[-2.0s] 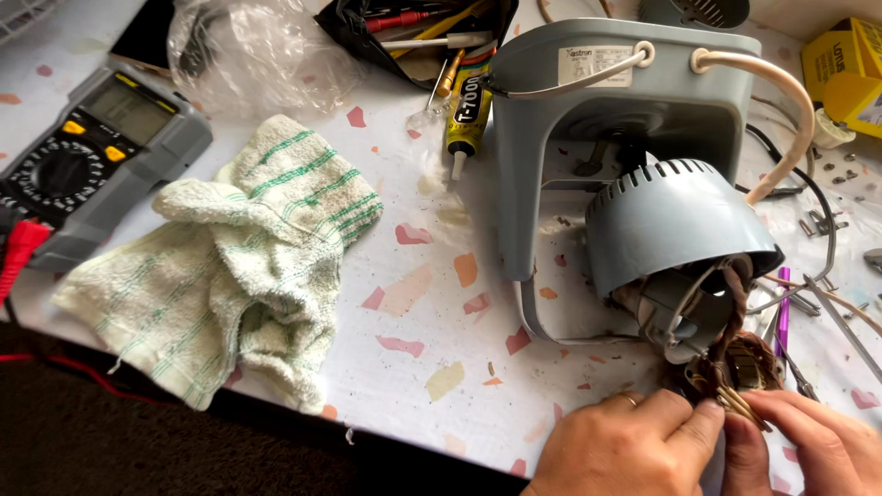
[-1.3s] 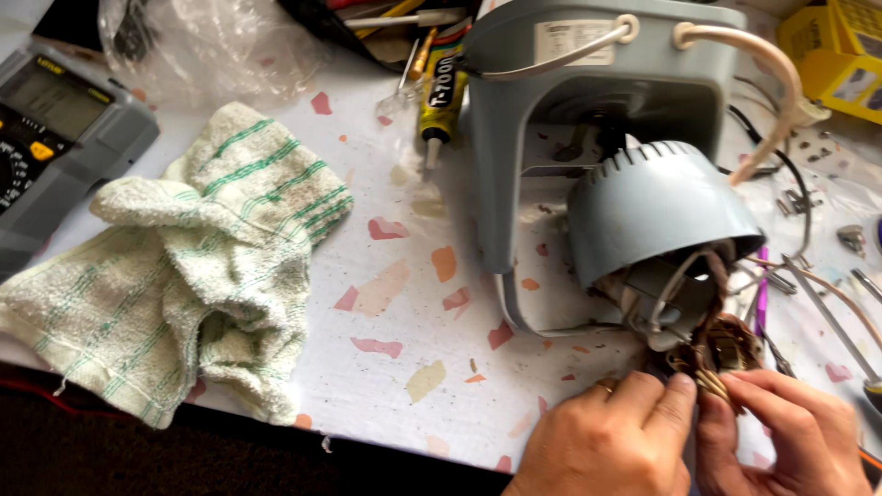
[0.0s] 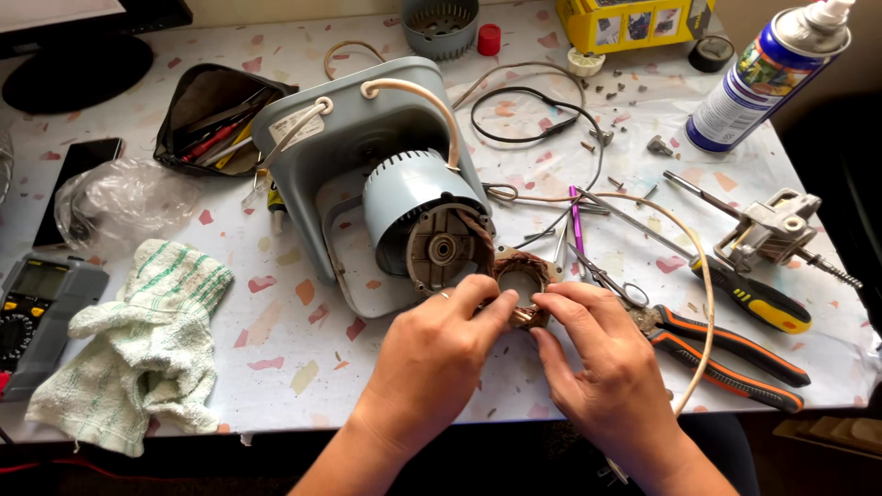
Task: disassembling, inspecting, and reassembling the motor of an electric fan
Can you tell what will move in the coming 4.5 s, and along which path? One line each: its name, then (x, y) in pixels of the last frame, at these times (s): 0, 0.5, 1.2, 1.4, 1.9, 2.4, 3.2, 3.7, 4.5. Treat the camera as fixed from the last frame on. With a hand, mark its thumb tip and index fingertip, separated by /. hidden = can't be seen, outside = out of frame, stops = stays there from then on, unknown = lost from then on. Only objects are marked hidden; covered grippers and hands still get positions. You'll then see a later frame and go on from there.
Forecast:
left hand: (492, 322)/(511, 294) (484, 316)/(498, 328) (489, 312)/(498, 324) (484, 316)/(496, 326) (496, 321)/(501, 320) (485, 317)/(491, 331) (488, 316)/(485, 325) (492, 308)/(490, 326) (477, 318)/(502, 308)

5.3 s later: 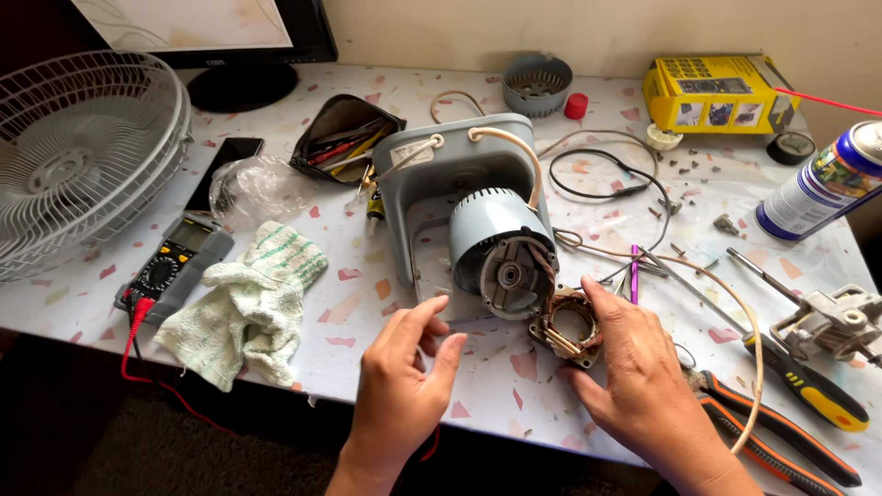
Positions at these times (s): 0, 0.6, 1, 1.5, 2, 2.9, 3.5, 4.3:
copper-wound motor stator: (569, 325) (579, 336) (582, 338) (580, 341) (607, 340) (597, 357) (586, 352) (579, 358)
metal motor end bracket: (515, 277) (515, 277) (515, 277) (509, 281) (521, 301) (511, 313) stops
left hand: (457, 340)/(447, 303) (465, 323)/(464, 300) (469, 324)/(466, 301) (490, 307)/(479, 310) (505, 335)/(488, 335) (518, 369)/(484, 294) (514, 373)/(477, 297) (523, 364)/(466, 287)
right hand: (575, 380)/(587, 283) (571, 375)/(603, 298) (573, 375)/(631, 314) (582, 375)/(642, 318) (619, 376)/(672, 309) (579, 422)/(636, 315) (561, 406)/(623, 310) (560, 418)/(611, 313)

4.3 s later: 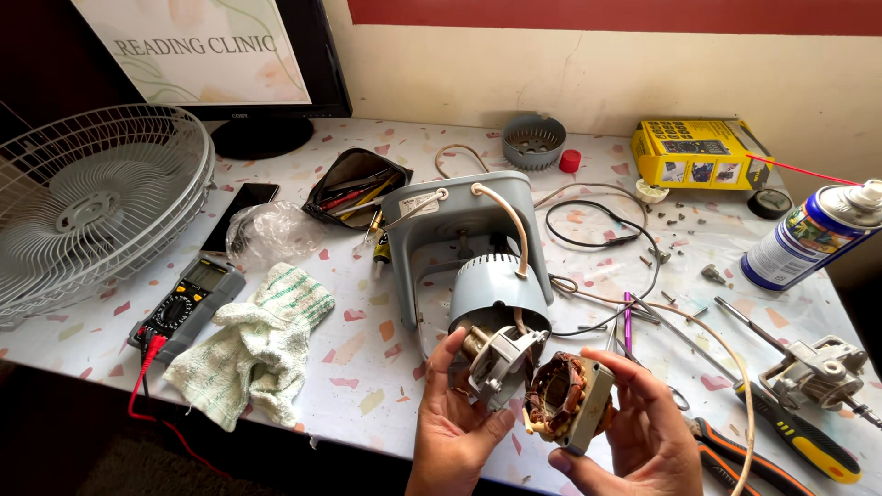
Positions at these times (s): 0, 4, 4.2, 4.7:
copper-wound motor stator: (569, 402) (515, 412) (538, 409) (554, 393)
gray fan body with motor housing: (473, 265) (480, 256) (488, 254) (493, 259)
left hand: (517, 407)/(463, 331) (468, 362)/(446, 336) (510, 390)/(463, 330) (529, 426)/(469, 337)
right hand: (552, 462)/(599, 359) (538, 426)/(539, 407) (552, 415)/(577, 385) (546, 427)/(579, 366)

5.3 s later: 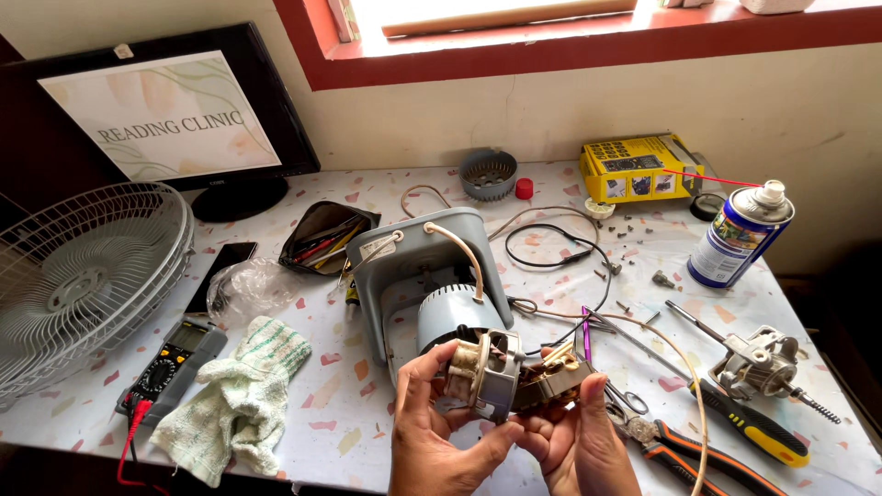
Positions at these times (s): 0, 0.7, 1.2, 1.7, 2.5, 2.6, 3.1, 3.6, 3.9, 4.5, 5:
copper-wound motor stator: (553, 382) (551, 381) (547, 385) (543, 397) (537, 399) (536, 398) (520, 403) (528, 401) (527, 397) (538, 384) (527, 396)
metal motor end bracket: (482, 372) (484, 357) (479, 355) (471, 379) (471, 381) (471, 382) (476, 387) (481, 382) (485, 379) (494, 355) (500, 353)
left hand: (512, 428)/(458, 348) (502, 407)/(462, 322) (488, 404)/(460, 320) (491, 429)/(443, 364) (492, 427)/(423, 346) (480, 424)/(425, 349) (445, 368)/(410, 351) (441, 372)/(399, 344) (439, 372)/(394, 338) (465, 358)/(403, 332) (462, 359)/(410, 317)
right hand: (601, 379)/(545, 358) (586, 367)/(522, 391) (577, 369)/(509, 386) (582, 376)/(508, 396) (576, 374)/(499, 392) (576, 372)/(501, 392) (558, 373)/(489, 405) (568, 368)/(504, 410) (567, 365)/(503, 410) (585, 374)/(517, 380) (505, 432)/(515, 388)

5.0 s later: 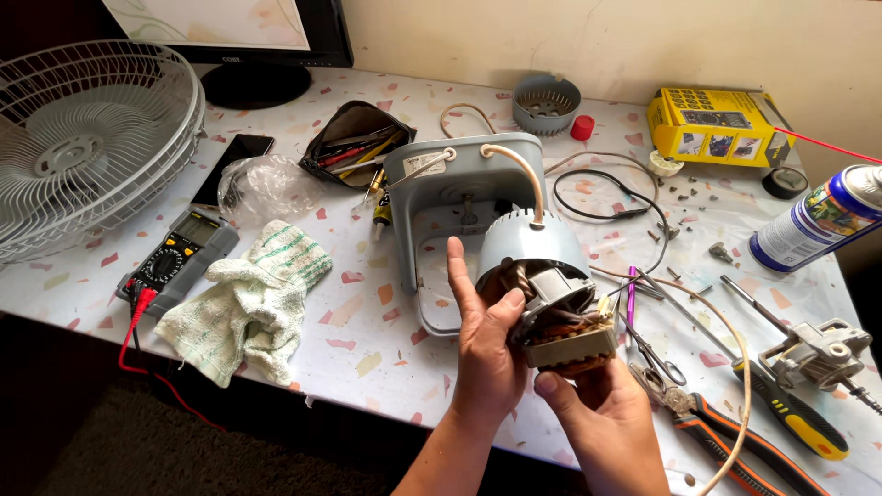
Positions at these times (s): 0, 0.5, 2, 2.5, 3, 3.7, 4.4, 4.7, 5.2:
copper-wound motor stator: (571, 346) (575, 337) (573, 317) (566, 322) (565, 321) (562, 310) (582, 290) (571, 311) (539, 331)
metal motor end bracket: (555, 298) (558, 291) (559, 281) (551, 289) (555, 288) (547, 285) (559, 267) (551, 281) (528, 287)
gray fan body with motor housing: (487, 229) (487, 226) (479, 226) (473, 229) (477, 226) (474, 228) stops
left hand: (515, 297)/(453, 243) (513, 287)/(453, 237) (514, 287)/(469, 236) (517, 301)/(457, 247) (517, 304)/(457, 252) (510, 302)/(455, 253) (528, 285)/(466, 232) (518, 292)/(455, 240) (483, 292)/(442, 253)
right hand: (542, 379)/(555, 336) (556, 373)/(600, 334) (551, 353)/(633, 279) (546, 353)/(598, 275) (561, 342)/(600, 275) (554, 334)/(586, 268) (578, 318)/(597, 253) (569, 333)/(603, 267) (516, 362)/(576, 297)

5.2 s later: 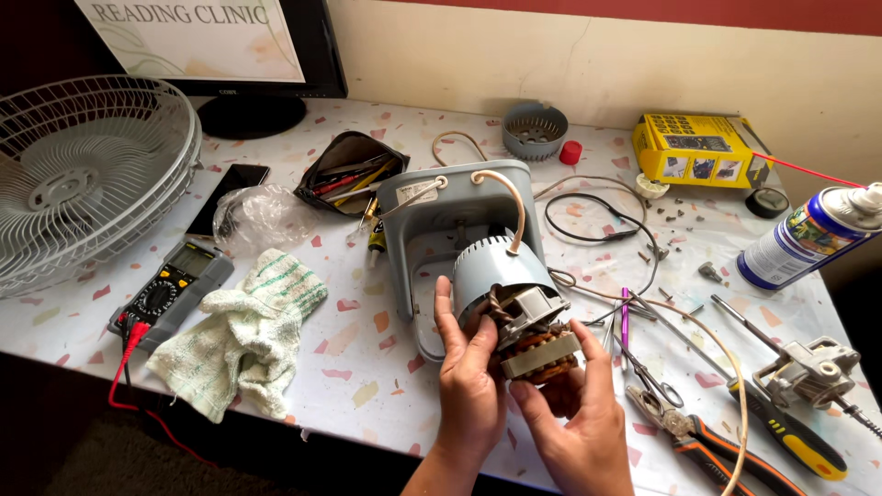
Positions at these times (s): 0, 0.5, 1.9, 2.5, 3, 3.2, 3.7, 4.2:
copper-wound motor stator: (540, 357) (535, 364) (502, 358) (511, 397) (509, 405) (507, 408) stops
metal motor end bracket: (528, 313) (533, 321) (505, 325) (510, 344) (513, 351) stops
gray fan body with motor housing: (469, 251) (472, 250) (473, 259) (464, 261) (451, 260) stops
small beige wire sleeve: (548, 390) (548, 390) (548, 390) (585, 364) (528, 397) (526, 401) (517, 402) (511, 403)
left hand: (484, 319)/(441, 280) (476, 317)/(453, 279) (510, 386)/(487, 335) (513, 425)/(495, 372) (510, 430)/(492, 379) (509, 431)/(491, 381) (508, 431)/(491, 383) (508, 438)/(489, 386)
right hand: (519, 389)/(576, 322) (500, 390)/(577, 360) (559, 375)/(554, 362) (602, 373)/(593, 347) (555, 406)/(557, 389) (551, 408)/(553, 391) (544, 409)/(538, 392) (538, 408)/(539, 395)

